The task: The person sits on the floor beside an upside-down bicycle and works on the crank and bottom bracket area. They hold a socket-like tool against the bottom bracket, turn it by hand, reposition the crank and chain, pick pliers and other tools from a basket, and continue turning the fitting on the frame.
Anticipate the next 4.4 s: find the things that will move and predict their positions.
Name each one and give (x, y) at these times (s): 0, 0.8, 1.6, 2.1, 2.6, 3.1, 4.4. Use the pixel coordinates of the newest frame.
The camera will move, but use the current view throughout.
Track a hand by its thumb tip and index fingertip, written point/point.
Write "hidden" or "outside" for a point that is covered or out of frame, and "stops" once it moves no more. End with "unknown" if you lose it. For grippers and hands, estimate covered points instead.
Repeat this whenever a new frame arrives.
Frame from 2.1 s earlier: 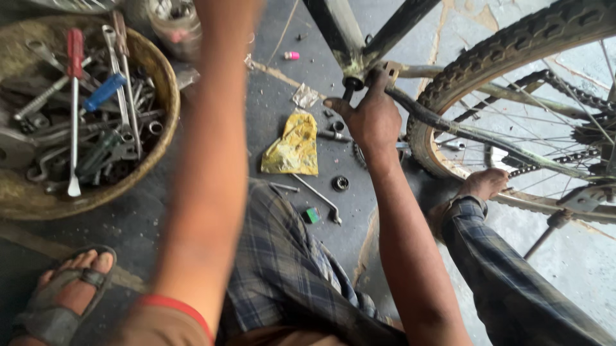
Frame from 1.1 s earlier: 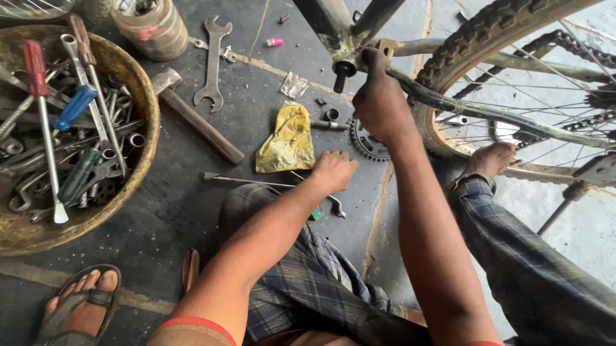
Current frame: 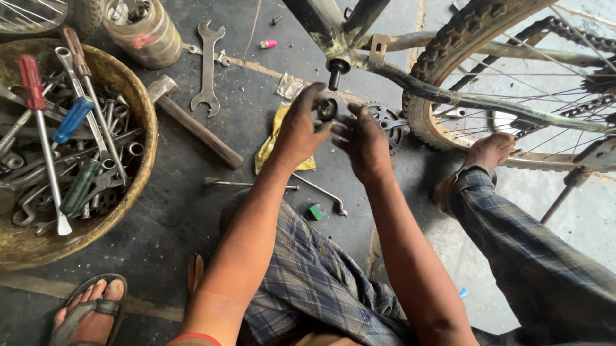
black bottom bracket bearing cup: (326, 109) (340, 126) (343, 126) (331, 113) (327, 102) (340, 98) (349, 71)
thin dark metal lock ring: (326, 109) (343, 128) (343, 128) (342, 160) (342, 164) stops
left hand: (329, 125)/(322, 84) (346, 139)/(341, 120) (344, 141)/(341, 120) (335, 123)/(333, 111) (312, 93)/(317, 100) (314, 77)/(323, 91) (323, 57)/(330, 69)
right hand: (364, 110)/(349, 106) (367, 130)/(346, 122) (364, 129)/(346, 120) (338, 158)/(340, 146) (332, 138)/(333, 129) (340, 135)/(340, 129) (344, 145)/(344, 141)

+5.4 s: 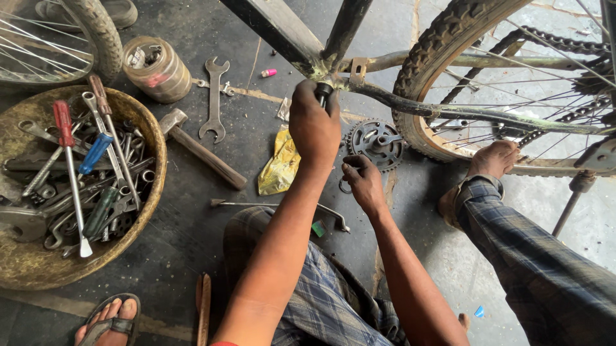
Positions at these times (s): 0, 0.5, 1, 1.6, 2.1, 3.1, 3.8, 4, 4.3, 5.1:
left hand: (335, 92)/(313, 86) (324, 85)/(327, 106) (314, 86)/(331, 108) (326, 89)/(326, 104) (328, 86)/(322, 103) (335, 88)/(319, 103) (336, 90)/(321, 101) (314, 81)/(328, 100) (305, 83)/(327, 103) (308, 83)/(329, 99)

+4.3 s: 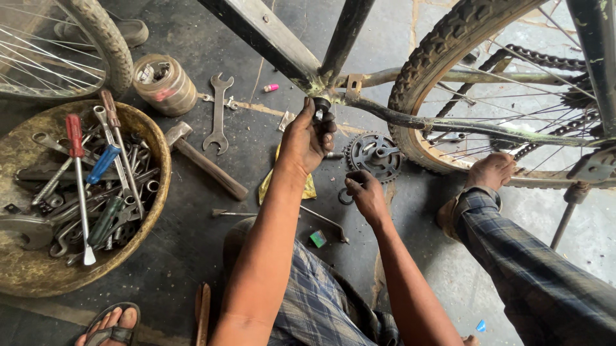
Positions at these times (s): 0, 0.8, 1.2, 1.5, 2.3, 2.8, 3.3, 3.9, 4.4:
left hand: (306, 99)/(327, 117) (308, 98)/(328, 114) (321, 96)/(327, 115) (306, 98)/(328, 113) (338, 105)/(313, 115) (307, 102)/(336, 112) (327, 99)/(321, 120) (311, 96)/(332, 113) (318, 95)/(328, 122)

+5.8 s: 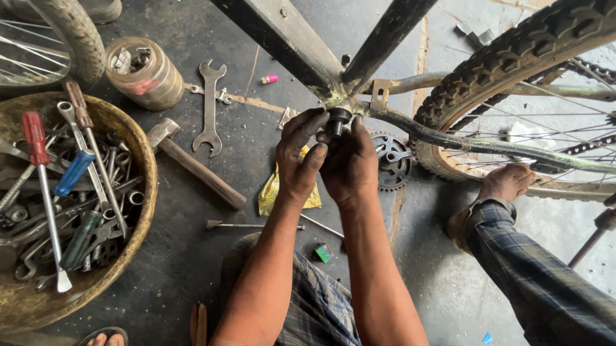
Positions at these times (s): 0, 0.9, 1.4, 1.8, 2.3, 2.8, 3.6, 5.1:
left hand: (324, 147)/(322, 114) (329, 153)/(322, 111) (330, 158)/(322, 112) (329, 157)/(323, 114) (329, 156)/(321, 111) (313, 152)/(304, 104) (295, 143)/(294, 104) (289, 135)/(296, 104)
right hand: (358, 120)/(337, 120) (345, 113)/(338, 121) (358, 115)/(335, 122) (358, 118)/(333, 121) (357, 115)/(333, 120) (358, 111)/(326, 121) (356, 109)/(326, 122) (361, 115)/(325, 123)

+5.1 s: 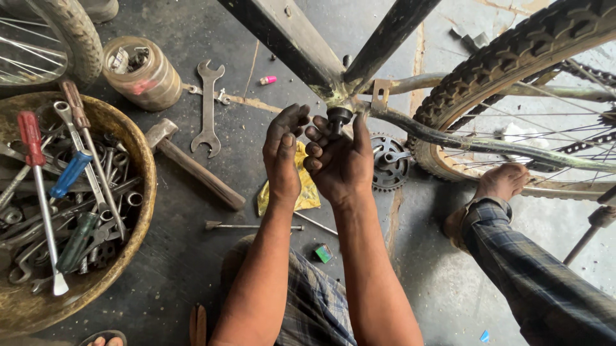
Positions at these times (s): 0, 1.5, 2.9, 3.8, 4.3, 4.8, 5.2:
left hand: (289, 135)/(295, 105) (289, 134)/(298, 107) (333, 159)/(327, 115) (333, 156)/(327, 111) (332, 160)/(325, 110) (334, 162)/(326, 111) (326, 141)/(319, 111)
right hand: (360, 116)/(324, 123) (343, 111)/(337, 121) (357, 120)/(334, 119) (357, 119)/(338, 124) (356, 120)/(337, 124) (356, 121)/(335, 124) (360, 119)/(331, 124)

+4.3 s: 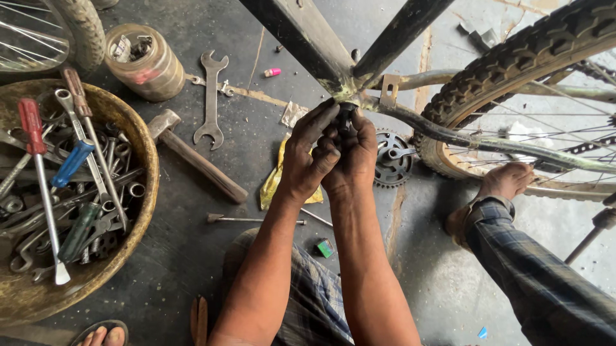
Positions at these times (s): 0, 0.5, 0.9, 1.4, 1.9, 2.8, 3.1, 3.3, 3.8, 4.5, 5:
black bottom bracket bearing cup: (346, 112) (346, 112) (344, 113) (338, 105) (329, 95) (313, 107) (328, 110) (321, 112) (333, 99) (336, 98) (331, 95)
left hand: (338, 155)/(332, 104) (340, 158)/(332, 105) (332, 135)/(325, 105) (354, 105)/(328, 113) (345, 93)/(322, 106) (336, 78)/(317, 109) (325, 80)/(329, 119) (327, 71)/(336, 107) (324, 89)/(336, 112) (322, 89)/(334, 109) (338, 93)/(337, 115)
right hand: (362, 115)/(342, 118) (361, 116)/(341, 119) (366, 114)/(336, 118) (402, 126)/(390, 130) (395, 130)/(389, 133) (454, 118)/(462, 120) (454, 116)/(459, 120) (455, 127)/(459, 114) (467, 118)/(470, 126) stops

